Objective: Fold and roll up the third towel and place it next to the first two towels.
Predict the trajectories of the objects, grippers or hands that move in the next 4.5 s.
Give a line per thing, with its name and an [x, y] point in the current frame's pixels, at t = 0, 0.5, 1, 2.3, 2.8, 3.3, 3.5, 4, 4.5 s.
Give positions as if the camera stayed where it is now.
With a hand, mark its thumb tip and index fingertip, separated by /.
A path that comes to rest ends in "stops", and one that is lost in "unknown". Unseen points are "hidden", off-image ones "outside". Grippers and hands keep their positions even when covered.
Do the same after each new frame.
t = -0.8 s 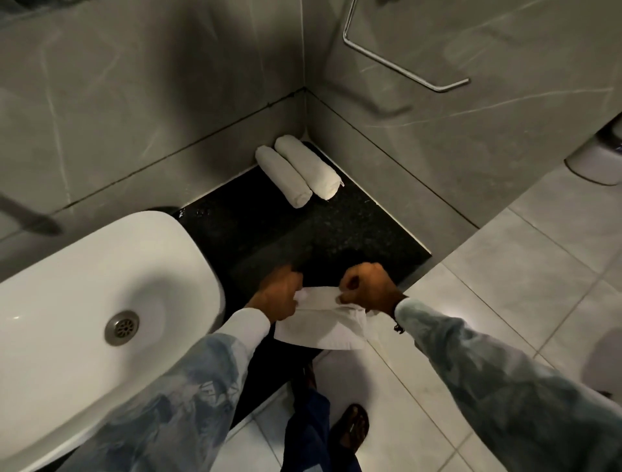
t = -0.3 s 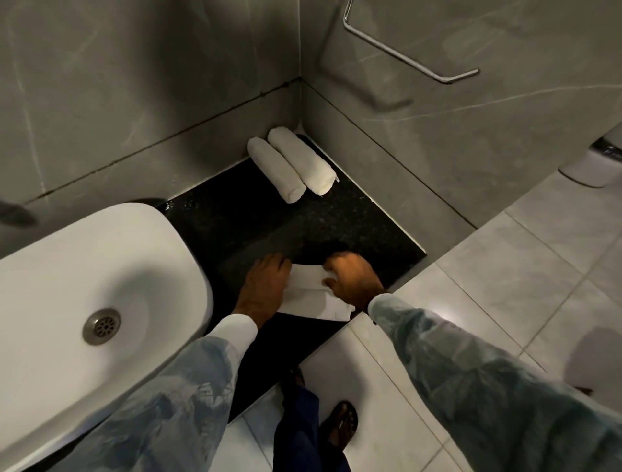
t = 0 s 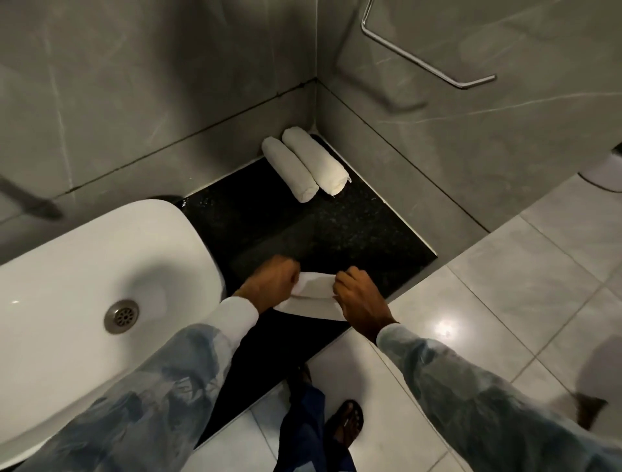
white hand towel: [314, 294] [317, 308] [312, 314] [262, 175] [261, 169] [274, 178] [273, 178] [270, 171] [272, 172]
left hand: [294, 279]/[295, 275] [289, 310]/[297, 293] [293, 314]/[294, 300] unknown
right hand: [338, 296]/[337, 292] [329, 319]/[331, 292] [331, 327]/[331, 307] [268, 191]/[273, 185] [270, 192]/[274, 188] [316, 167]/[315, 147] [313, 166]/[311, 145] [323, 190]/[308, 158] [319, 188]/[306, 153]

